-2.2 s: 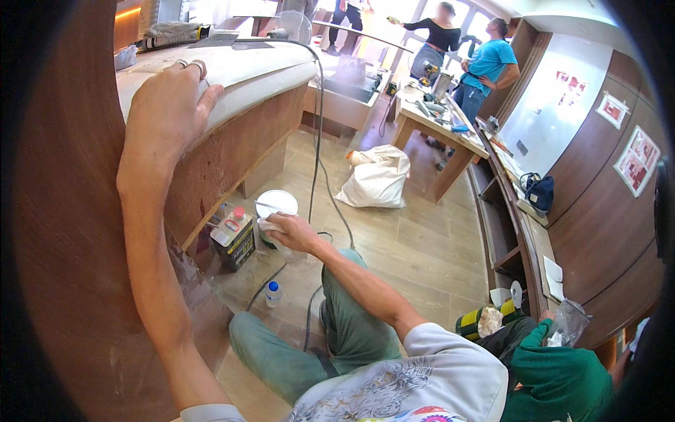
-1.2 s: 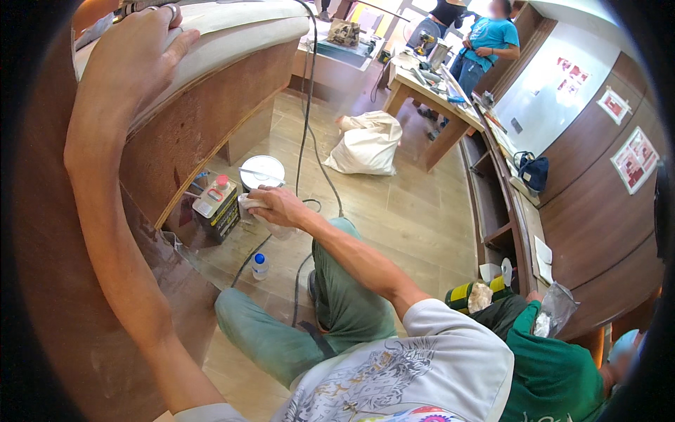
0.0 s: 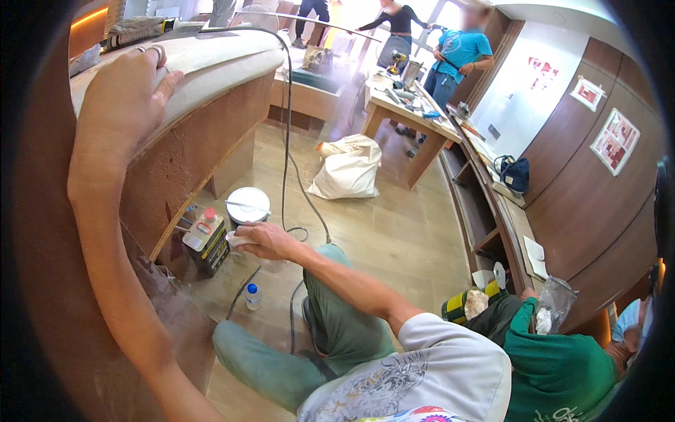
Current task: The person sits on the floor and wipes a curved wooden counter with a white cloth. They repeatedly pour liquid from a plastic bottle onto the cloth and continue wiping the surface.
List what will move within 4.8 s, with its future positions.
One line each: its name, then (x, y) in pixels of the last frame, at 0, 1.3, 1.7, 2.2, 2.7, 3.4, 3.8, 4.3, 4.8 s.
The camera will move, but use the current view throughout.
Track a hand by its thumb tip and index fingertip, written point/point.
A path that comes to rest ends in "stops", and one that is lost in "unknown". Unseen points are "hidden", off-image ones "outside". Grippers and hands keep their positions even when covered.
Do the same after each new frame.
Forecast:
white cloth: (238, 242) (267, 232) (246, 262) (206, 163) (218, 160) (208, 192) (206, 186) (206, 193) (216, 167)
left hand: (172, 70)/(154, 64) (173, 76)/(157, 72) (173, 72)/(155, 67) (183, 72)/(164, 65) (177, 109)/(154, 105) (167, 96)/(145, 103) (183, 74)/(160, 80) (178, 93)/(156, 98) (173, 138)/(151, 141)
right hand: (242, 250)/(235, 238) (257, 206)/(251, 205) (233, 233)/(224, 232) (198, 166)/(200, 144) (201, 166)/(203, 151) (202, 191)/(202, 179) (202, 185)/(201, 176) (202, 189)/(206, 177) (201, 163)/(202, 154)

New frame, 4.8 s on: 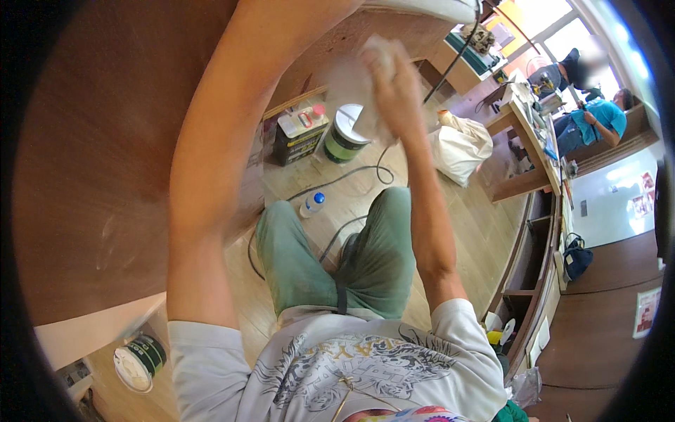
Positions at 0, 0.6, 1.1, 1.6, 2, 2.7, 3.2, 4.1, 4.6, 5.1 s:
white cloth: (377, 69) (359, 64) (330, 84) (329, 87) (315, 86) (344, 52) (343, 77) (327, 102) (378, 103) (335, 87)
left hand: (376, 12)/outside (376, 16)/(338, 2) outside outside outside outside outside outside outside outside
right hand: (365, 56)/(367, 48) (350, 54)/(361, 53) (324, 87)/(331, 78) (326, 91)/(336, 83) (312, 89)/(326, 83) (332, 44)/(347, 37) (334, 77)/(346, 70) (327, 97)/(338, 92) (370, 87)/(376, 84) (321, 78)/(331, 80)

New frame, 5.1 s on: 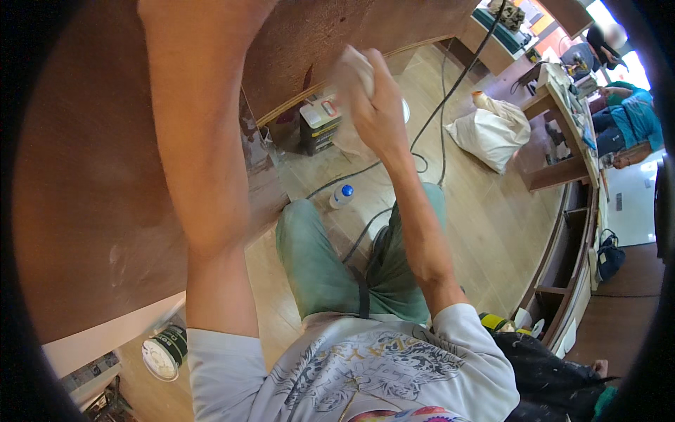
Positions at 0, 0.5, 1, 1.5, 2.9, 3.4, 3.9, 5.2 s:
white cloth: (356, 79) (375, 87) (373, 102) (379, 94) (344, 97) (339, 115) (353, 149) (352, 141)
left hand: outside (367, 10)/outside (332, 57)/(287, 40) (320, 61)/(274, 46) (326, 43)/(271, 28) outside outside outside
right hand: (339, 70)/(351, 71) (363, 79)/(374, 79) (359, 95)/(371, 93) (360, 88)/(372, 87) (339, 86)/(351, 81) (339, 100)/(349, 91) (348, 128)/(349, 123) (356, 84)/(348, 89)

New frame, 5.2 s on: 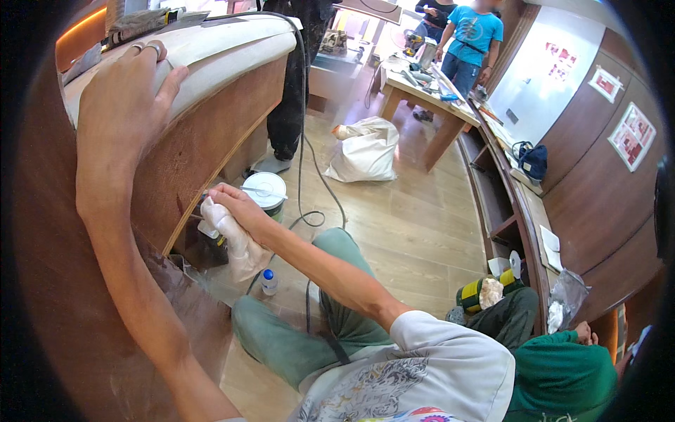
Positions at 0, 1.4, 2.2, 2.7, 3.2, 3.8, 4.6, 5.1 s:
white cloth: (232, 238) (228, 245) (222, 239) (223, 239) (290, 252) (268, 256) (279, 286) (271, 284)
left hand: (173, 67)/(155, 57) (168, 70)/(145, 62) (183, 66)/(156, 65) (172, 58)/(140, 64) (187, 68)/(156, 62) (136, 64)/(127, 67) (116, 78)/(115, 81) (234, 164)/(217, 137)
right hand: (211, 193)/(207, 200) (213, 197)/(206, 203) (207, 196)/(202, 201) (211, 195)/(206, 199) (277, 213)/(271, 221) (248, 220)/(247, 231) (256, 260)/(256, 269) (251, 256)/(246, 257)

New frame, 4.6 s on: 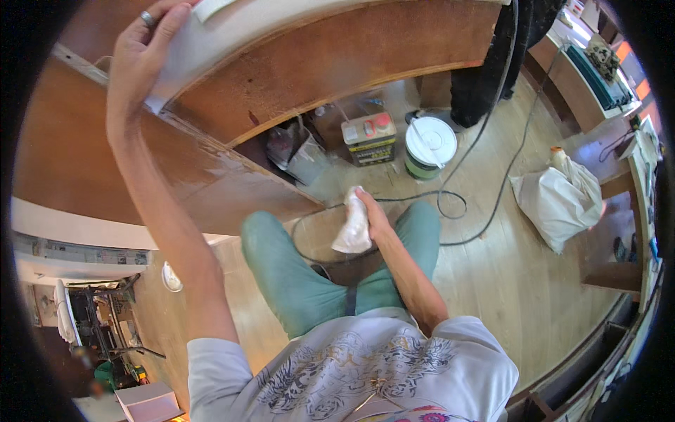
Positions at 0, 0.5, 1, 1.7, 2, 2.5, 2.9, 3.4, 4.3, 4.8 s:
white cloth: (353, 224) (332, 220) (339, 158) (307, 162) (293, 213) (301, 204) (277, 210) (257, 231) (313, 216) (248, 197)
clear plastic bottle with blue cap: (355, 209) (355, 209) (355, 209) (354, 209) (337, 169) (302, 157) (271, 166) (241, 188) (328, 174) (346, 142)
black power cable: (440, 191) (440, 191) (440, 191) (440, 191) (440, 191) (440, 191) (440, 191) (450, 202) (383, 209) (383, 209)
left hand: (180, 11)/(196, 3) (279, 120)/(275, 81) (328, 157)/(321, 130) (308, 168)/(309, 142) (312, 201)/(307, 180) (320, 198)/(305, 164) (298, 198)/(283, 182) (273, 220)/(257, 202) (332, 221)/(323, 185) (268, 211)/(267, 150)
right hand: (358, 189)/(353, 194) (340, 185)/(339, 182) (372, 158)/(373, 144) (345, 210)/(356, 191) (326, 195)/(340, 176) (301, 187)/(310, 157) (344, 175)/(342, 157) (398, 214)/(396, 205) (325, 212)/(327, 180) (349, 175)/(379, 131)

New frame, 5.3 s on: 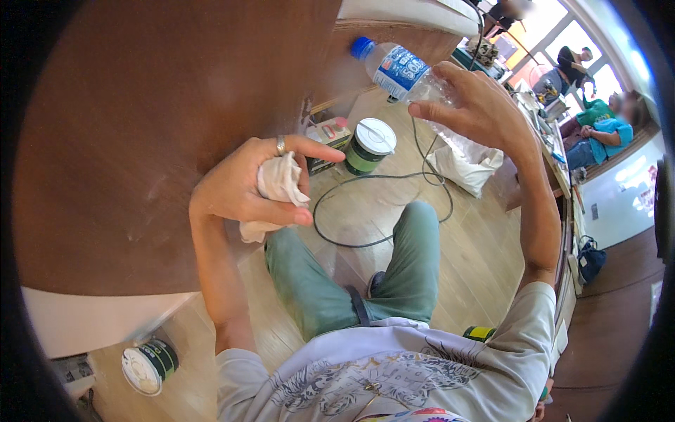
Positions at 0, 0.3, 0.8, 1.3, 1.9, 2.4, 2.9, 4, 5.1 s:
white cloth: (276, 188) (277, 196) (283, 188) (288, 192) (292, 191) (287, 194) (287, 194) (280, 195) (286, 197)
clear plastic bottle with blue cap: (409, 78) (401, 76) (409, 78) (440, 72) (447, 75) (441, 66) (436, 62) (404, 75) (417, 80)
left hand: (307, 228)/(332, 157) (302, 234)/(331, 166) (306, 226)/(328, 166) (308, 229)/(331, 172) (307, 228)/(331, 175) (308, 232)/(332, 171) (309, 231)/(333, 174) (302, 229)/(327, 172) (308, 234)/(335, 174)
right hand: (421, 109)/(441, 82) (406, 108)/(439, 86) (404, 107)/(445, 67) (429, 92)/(464, 59) (440, 86)/(468, 61) (436, 93)/(466, 58) (435, 89)/(465, 55) (406, 111)/(439, 77) (413, 112)/(443, 77)

